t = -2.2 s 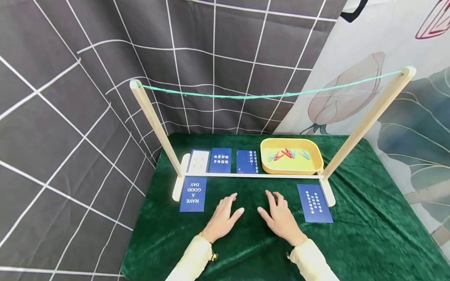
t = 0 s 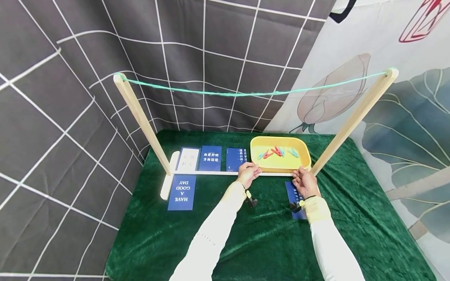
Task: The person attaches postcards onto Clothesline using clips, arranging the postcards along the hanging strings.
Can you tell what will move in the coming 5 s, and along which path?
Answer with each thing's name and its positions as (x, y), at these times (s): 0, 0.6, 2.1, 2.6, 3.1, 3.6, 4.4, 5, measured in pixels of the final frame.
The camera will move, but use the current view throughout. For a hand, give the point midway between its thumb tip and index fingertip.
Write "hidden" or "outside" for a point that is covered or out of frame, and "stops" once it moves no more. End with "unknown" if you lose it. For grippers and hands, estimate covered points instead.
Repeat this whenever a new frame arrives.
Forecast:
yellow plastic tray: (281, 154) (276, 155) (244, 192) (242, 195) stops
turquoise clothespin: (294, 153) (293, 159) (263, 186) (259, 188) (259, 188) (259, 188) (259, 194) (259, 198)
turquoise clothespin: (282, 151) (281, 156) (249, 185) (247, 189) stops
left hand: (262, 166) (256, 162) (217, 209) stops
right hand: (303, 168) (295, 169) (268, 215) (265, 218) (277, 201) (261, 196) (259, 197) (257, 201)

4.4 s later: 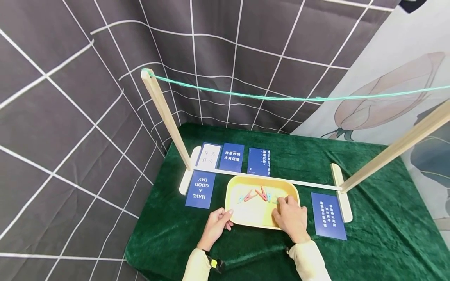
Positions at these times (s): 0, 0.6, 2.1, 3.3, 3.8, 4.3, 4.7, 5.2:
left hand: (232, 217) (233, 217) (232, 215) (233, 214) (211, 199) (209, 193) (210, 193) (214, 195)
right hand: (281, 206) (279, 210) (301, 196) (289, 201) (286, 202) stops

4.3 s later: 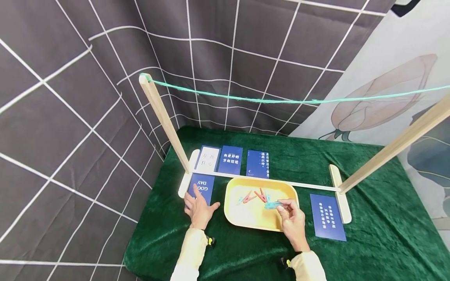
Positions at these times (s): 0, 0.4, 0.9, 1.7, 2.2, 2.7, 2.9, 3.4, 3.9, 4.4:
blue HAVE A GOOD DAY postcard: (200, 191) (202, 192) (206, 193) (199, 171) (195, 160) (191, 142) (187, 138) (185, 129) (184, 125) (184, 121)
turquoise clothespin: (273, 205) (273, 205) (274, 206) (270, 197) (263, 175) (251, 152) (247, 143) (231, 117) (203, 96) (192, 88)
left hand: (209, 195) (209, 195) (213, 197) (205, 177) (202, 167) (198, 152) (194, 147) (193, 138) (191, 134) (191, 131)
right hand: (282, 205) (282, 205) (283, 207) (280, 198) (274, 174) (263, 150) (257, 141) (240, 112) (212, 90) (200, 81)

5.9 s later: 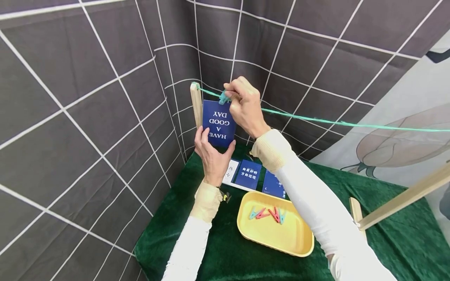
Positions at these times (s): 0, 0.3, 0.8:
right hand: (229, 89) (225, 92) (220, 95)

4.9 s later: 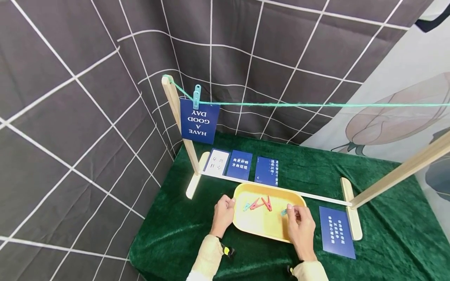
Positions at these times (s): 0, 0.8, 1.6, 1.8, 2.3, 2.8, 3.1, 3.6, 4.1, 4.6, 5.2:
white postcard with blue border: (217, 162) (217, 162) (218, 161) (219, 161) (219, 161) (219, 162) (221, 163) (218, 157) (215, 165) (217, 192) (226, 193)
left hand: (236, 203) (237, 201) (224, 165) (223, 166) (223, 172) (224, 171) (223, 165) (221, 160) (219, 167) (218, 196) (227, 199)
right hand: (294, 209) (295, 210) (289, 211) (288, 211) (288, 211) (289, 212) (289, 213) (290, 213) (294, 211) (305, 210) (306, 205)

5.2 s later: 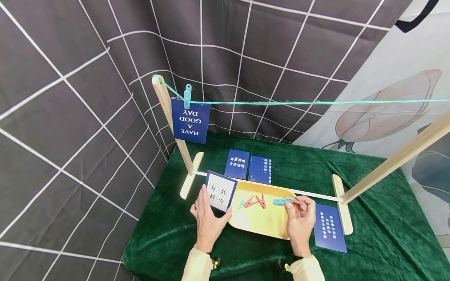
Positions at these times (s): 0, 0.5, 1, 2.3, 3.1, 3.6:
white postcard with blue border: (219, 191) (229, 180) (234, 159) (234, 132) stops
turquoise clothespin: (282, 201) (282, 178) (277, 147) (239, 103) (236, 108) (238, 109)
left hand: (220, 198) (230, 186) (234, 165) (237, 137) stops
right hand: (297, 201) (298, 176) (292, 143) (242, 89) (237, 97) (242, 97)

